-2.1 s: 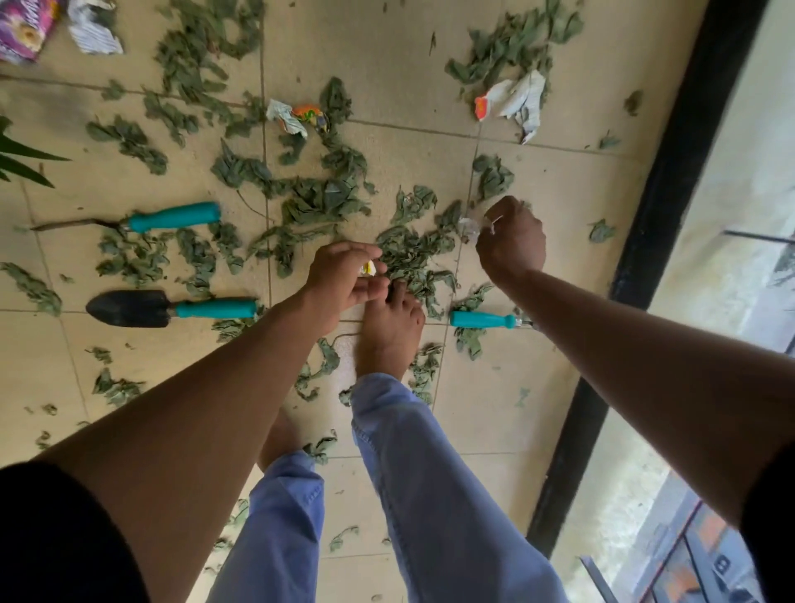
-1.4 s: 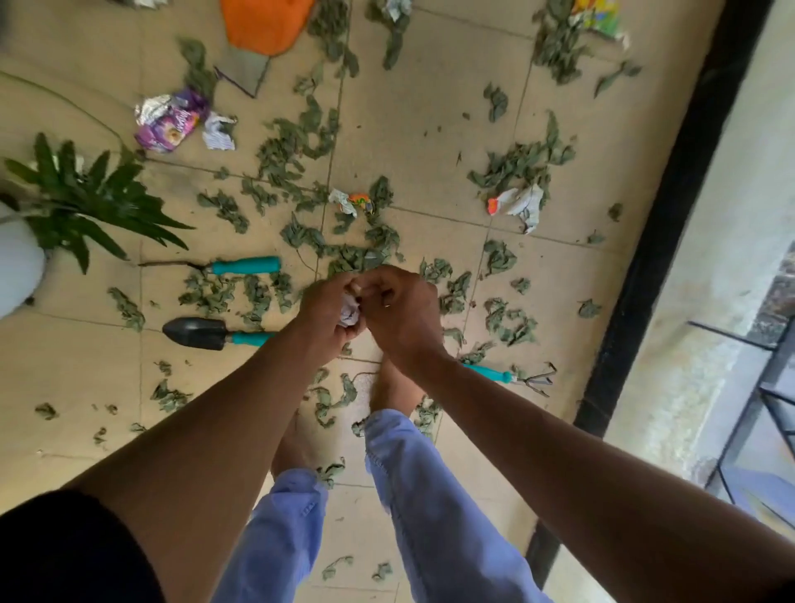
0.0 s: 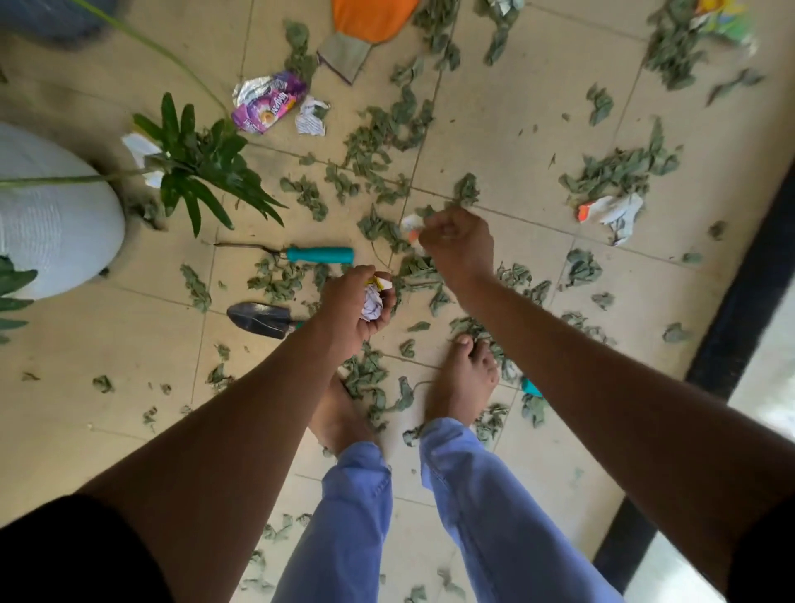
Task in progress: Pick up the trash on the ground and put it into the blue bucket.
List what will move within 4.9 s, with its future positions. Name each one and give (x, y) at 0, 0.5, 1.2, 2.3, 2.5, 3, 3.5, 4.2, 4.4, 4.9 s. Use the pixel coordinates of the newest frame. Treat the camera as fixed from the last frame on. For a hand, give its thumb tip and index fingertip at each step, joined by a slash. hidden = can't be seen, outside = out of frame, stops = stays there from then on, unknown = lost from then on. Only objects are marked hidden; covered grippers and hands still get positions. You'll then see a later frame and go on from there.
bunch of crumpled paper and wrappers: (374, 298) (428, 299) (496, 273) (284, 291) (273, 299) (313, 267) (306, 254) (315, 198) (318, 197) (307, 233)
small white and orange wrapper: (415, 229) (433, 295) hidden hidden hidden hidden hidden hidden hidden hidden
white wrapper with orange corner: (612, 213) (612, 213) (605, 221) (285, 285) (273, 303) (310, 270) (298, 261) hidden hidden hidden
crumpled lined paper: (312, 116) (312, 116) (312, 116) (312, 116) (312, 116) (312, 116) (308, 133) (333, 218) (330, 212) (311, 248)
left hand: (369, 274)/(388, 284) (441, 255)/(452, 272) (495, 254)/(506, 260) (298, 230)/(302, 266) (279, 232)/(279, 270) (302, 234)/(324, 230) (299, 223)/(302, 234) (310, 160)/(324, 174) (318, 157)/(327, 168) (307, 197)/(309, 211)
right hand: (421, 234)/(424, 227) (445, 284)/(438, 271) (595, 239)/(596, 223) (323, 281)/(289, 274) (342, 199)/(315, 185) (329, 140)/(306, 108) (308, 127)/(306, 127) (331, 199)/(340, 203) (333, 189)/(341, 182) (290, 97)/(253, 71)

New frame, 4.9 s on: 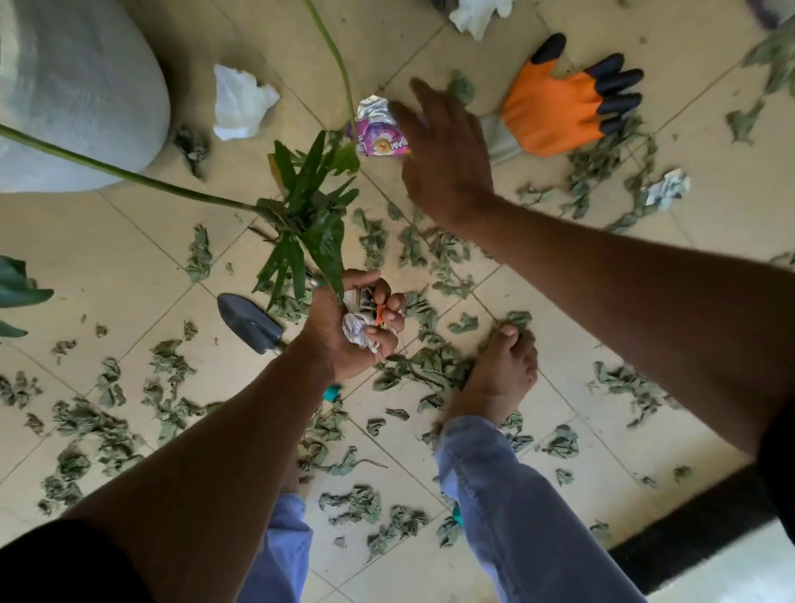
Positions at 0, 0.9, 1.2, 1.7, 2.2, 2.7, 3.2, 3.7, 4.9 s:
bunch of crumpled paper and wrappers: (365, 317) (328, 350) (276, 390) (255, 410) (196, 423) (194, 381) (222, 358) (256, 364) (548, 238)
purple foil wrapper: (381, 129) (366, 300) (288, 400) (250, 415) (203, 420) (200, 383) (227, 357) (259, 360) (500, 304)
large white tissue: (242, 102) (242, 102) (242, 102) (242, 102) (242, 102) (242, 102) (232, 229) (243, 363) (551, 213)
left hand: (385, 278)/(381, 301) (338, 305)/(355, 319) (281, 326)/(320, 342) (209, 360)/(286, 363) (204, 374)/(196, 400) (203, 337)/(203, 358) (225, 311)/(224, 335) (250, 306)/(301, 310) (556, 144)/(604, 178)
right hand: (422, 157)/(403, 107) (377, 312)/(379, 291) (295, 405)/(285, 391) (256, 415)/(323, 340) (262, 327)/(262, 291) (241, 185)/(215, 121) (258, 254)/(239, 246) (255, 388)/(256, 371) (498, 257)/(586, 182)

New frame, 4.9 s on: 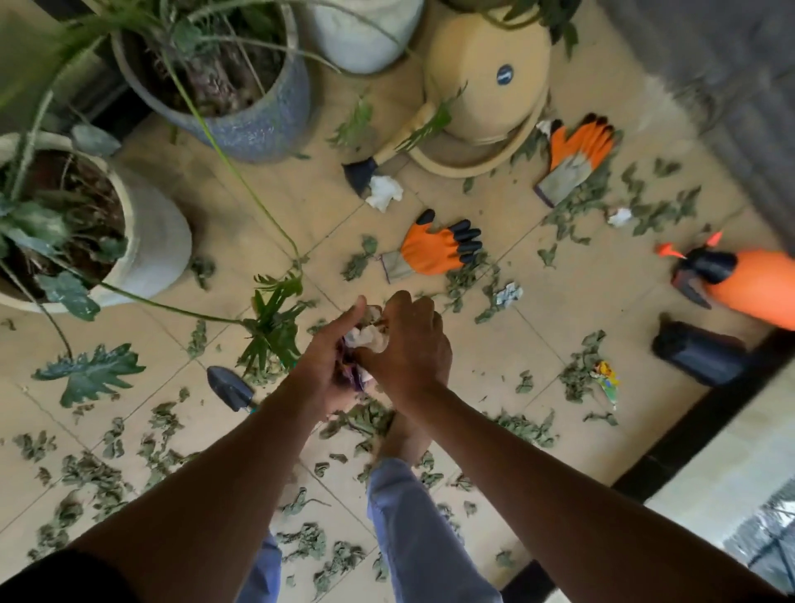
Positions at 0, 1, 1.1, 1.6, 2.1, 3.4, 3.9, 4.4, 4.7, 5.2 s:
bunch of crumpled paper and wrappers: (365, 342) (338, 289) (335, 294) (353, 296) (398, 304) (470, 342) (559, 383) (549, 364) (515, 356) (492, 343)
purple foil wrapper: (353, 370) (328, 305) (326, 311) (344, 311) (389, 319) (451, 357) (542, 399) (529, 375) (495, 362) (469, 351)
large white tissue: (366, 332) (337, 283) (334, 288) (353, 288) hidden hidden hidden hidden hidden hidden
crumpled white tissue: (384, 191) (384, 191) (379, 189) (389, 254) (408, 301) (472, 335) hidden hidden hidden hidden
crumpled printed paper: (508, 295) (508, 295) (508, 295) (508, 295) (508, 295) (529, 334) (555, 378) hidden hidden hidden
left hand: (367, 305)/(385, 319) (338, 248)/(341, 273) (336, 253)/(339, 277) (351, 257)/(350, 282) (419, 260)/(429, 277) (485, 274)/(487, 296) (597, 371)/(590, 385) (568, 363)/(568, 360) (529, 351)/(530, 351) (468, 236)/(465, 257)
right hand: (354, 348)/(390, 316) (378, 221)/(369, 192) (384, 225)/(375, 199) (387, 259)/(388, 253) (414, 301)/(410, 292) (536, 343)/(543, 341) (570, 407)/(567, 395) (606, 403)/(603, 382) (600, 391)/(619, 380) (625, 408)/(630, 396)

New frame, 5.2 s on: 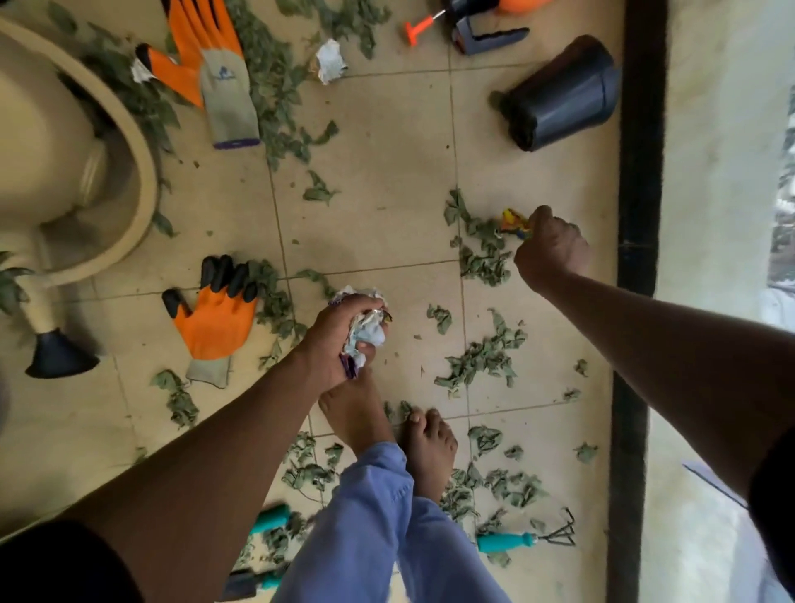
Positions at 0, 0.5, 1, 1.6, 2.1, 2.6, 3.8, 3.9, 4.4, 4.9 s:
bunch of crumpled paper and wrappers: (363, 329) (359, 302) (209, 232) (225, 195) (214, 169) (203, 141) (105, 96) (133, 124) (205, 186) (240, 208)
purple foil wrapper: (349, 364) (352, 343) (296, 295) (229, 239) (224, 212) (219, 183) (138, 130) (165, 159) (228, 218) (260, 238)
yellow and green wrapper: (514, 224) (386, 254) (231, 192) (242, 189) (231, 168) (219, 146) (124, 88) (159, 121) (220, 176) (249, 192)
crumpled white paper scrap: (329, 61) (329, 61) (329, 61) (329, 61) (329, 61) (257, 19) (111, 96) hidden hidden hidden
small white paper scrap: (142, 71) (142, 71) (142, 71) (142, 71) (142, 71) (142, 71) (142, 71) (142, 71) (142, 71) (161, 81)
left hand: (205, 287)/(241, 296) (368, 248)/(374, 271) (172, 134)/(273, 180) (202, 131)/(228, 143) unknown
right hand: (540, 249)/(535, 229) (425, 282)/(414, 267) (214, 259)/(220, 223) (310, 83)/(302, 60) (341, 111)/(321, 79) (273, 46)/(253, 36) (82, 59)/(90, 34) (119, 41)/(115, 36) (172, 66)/(165, 27) (160, 67)/(143, 56)

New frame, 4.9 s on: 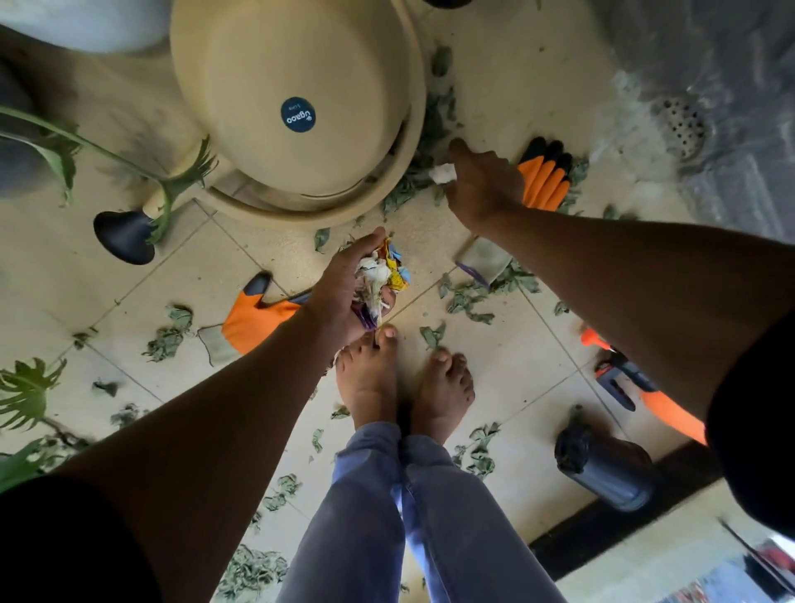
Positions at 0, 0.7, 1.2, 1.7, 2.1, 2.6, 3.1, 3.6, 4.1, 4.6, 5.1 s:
bunch of crumpled paper and wrappers: (378, 280) (363, 296) (319, 407) (239, 509) (125, 601) outside outside outside outside outside outside
purple foil wrapper: (365, 315) (338, 374) (251, 547) outside outside outside outside outside outside outside hidden
yellow and green wrapper: (394, 270) (365, 296) hidden hidden hidden hidden hidden hidden hidden hidden outside
small white paper scrap: (442, 173) (370, 280) hidden hidden hidden hidden hidden hidden hidden hidden hidden
left hand: (353, 311)/(354, 308) (333, 232)/(368, 258) (62, 533)/(215, 466) outside outside outside outside outside outside outside outside
right hand: (456, 182)/(455, 158) (393, 292)/(358, 247) (106, 572)/(105, 520) outside outside outside outside outside outside outside outside

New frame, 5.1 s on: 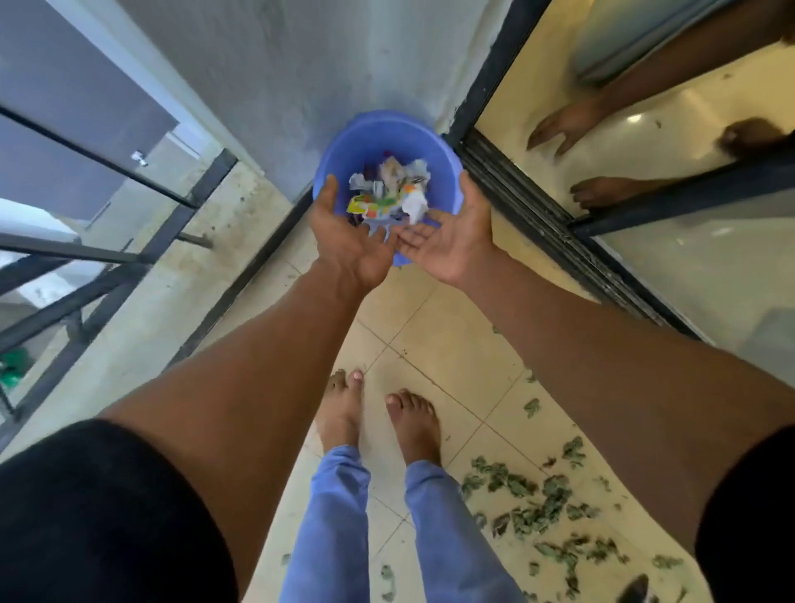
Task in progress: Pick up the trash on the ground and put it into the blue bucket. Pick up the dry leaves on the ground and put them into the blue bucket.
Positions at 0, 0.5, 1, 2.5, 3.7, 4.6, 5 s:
handful of dry green leaves: hidden hidden hidden (502, 558) (445, 523) stops
left hand: (345, 175)/(385, 182) (375, 222)/(391, 229) (472, 433)/(477, 439) (501, 528)/(497, 545) (461, 511)/(460, 529) (463, 503)/(462, 526) (468, 522)/(464, 526)
right hand: (454, 173)/(408, 202) (438, 214)/(416, 231) (492, 444)/(491, 453) (502, 565)/(501, 562) (483, 562)/(484, 550) (475, 572)/(486, 558) (463, 552)/(465, 544)

